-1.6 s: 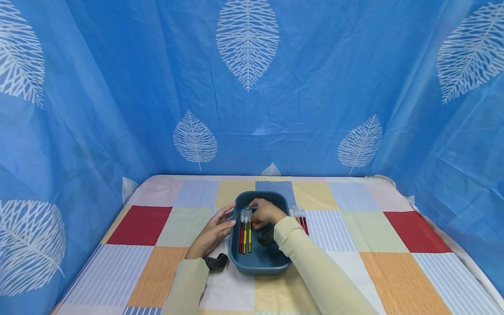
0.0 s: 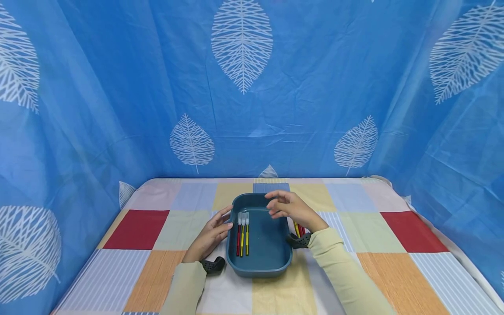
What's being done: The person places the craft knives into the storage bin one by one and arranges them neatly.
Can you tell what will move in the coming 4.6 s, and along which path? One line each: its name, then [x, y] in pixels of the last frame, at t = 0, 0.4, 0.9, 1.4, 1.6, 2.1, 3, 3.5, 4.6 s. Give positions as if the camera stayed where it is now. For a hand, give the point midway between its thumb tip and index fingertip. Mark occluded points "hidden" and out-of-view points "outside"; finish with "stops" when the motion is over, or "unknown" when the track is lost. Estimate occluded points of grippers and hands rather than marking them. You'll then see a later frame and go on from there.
red craft knife: [302, 227] [302, 227] [302, 227] [302, 227] [302, 227] [302, 227] [304, 229] [307, 228] [289, 228]
right hand: [269, 201] [277, 203] [289, 202] [298, 205] [300, 207] [303, 212] [303, 213] [306, 210] [286, 206]

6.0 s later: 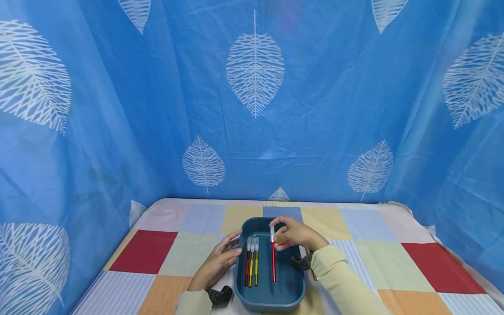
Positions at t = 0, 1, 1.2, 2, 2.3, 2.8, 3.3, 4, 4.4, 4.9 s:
red craft knife: [273, 254] [263, 256] [262, 257] stops
right hand: [272, 233] [262, 238] [262, 239] [261, 243] [260, 243] [261, 239] [262, 237] [274, 231] [282, 231] [288, 229]

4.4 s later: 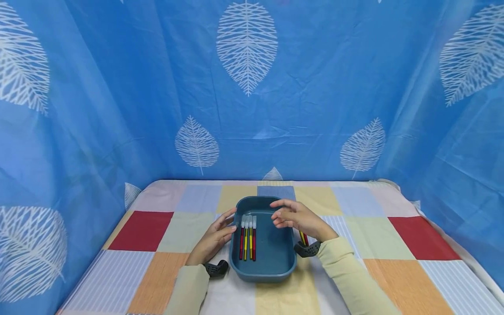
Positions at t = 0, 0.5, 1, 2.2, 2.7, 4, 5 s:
red craft knife: [305, 237] [305, 237] [305, 237] [305, 237] [305, 237] [312, 230] [302, 218]
right hand: [276, 211] [281, 209] [293, 204] [306, 218] [305, 221] [309, 219] [299, 206]

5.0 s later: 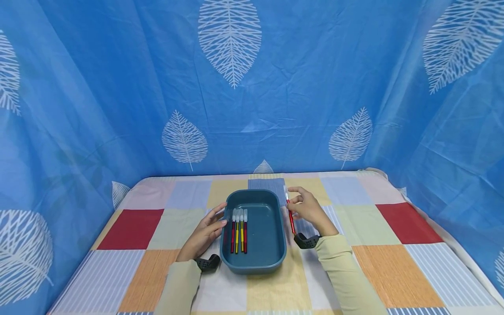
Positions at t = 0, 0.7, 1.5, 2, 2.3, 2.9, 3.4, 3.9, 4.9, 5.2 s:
red craft knife: [290, 210] [278, 211] [263, 218] [254, 221] [251, 221] [250, 226] [250, 229] stops
right hand: [289, 198] [277, 198] [261, 201] [253, 205] [250, 207] [248, 213] [249, 217] [247, 218] [245, 211] [253, 207]

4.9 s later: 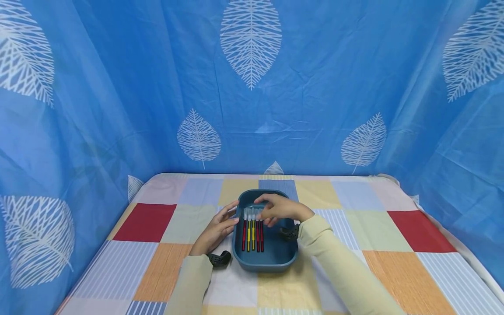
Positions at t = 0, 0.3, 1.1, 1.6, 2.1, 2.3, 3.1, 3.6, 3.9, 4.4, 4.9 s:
yellow craft knife: [304, 228] [304, 228] [304, 228] [304, 228] [304, 228] [304, 228] [304, 228] [305, 228] [306, 228] [306, 222] [302, 211]
right hand: [258, 211] [266, 207] [290, 201] [300, 205] [303, 212] [303, 213] [301, 217] [302, 219] [302, 217] [303, 214] [301, 204]

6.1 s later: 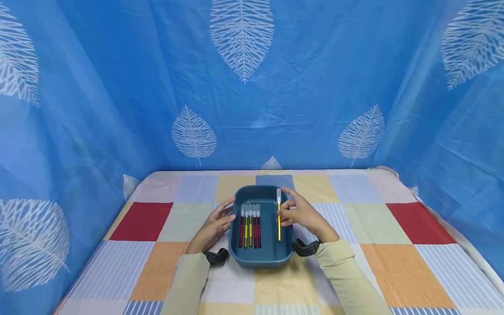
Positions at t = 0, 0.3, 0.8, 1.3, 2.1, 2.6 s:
yellow craft knife: [279, 214] [275, 217] [268, 219] [261, 218] [262, 225] [262, 226]
right hand: [281, 199] [276, 202] [268, 204] [261, 204] [262, 212] [261, 214]

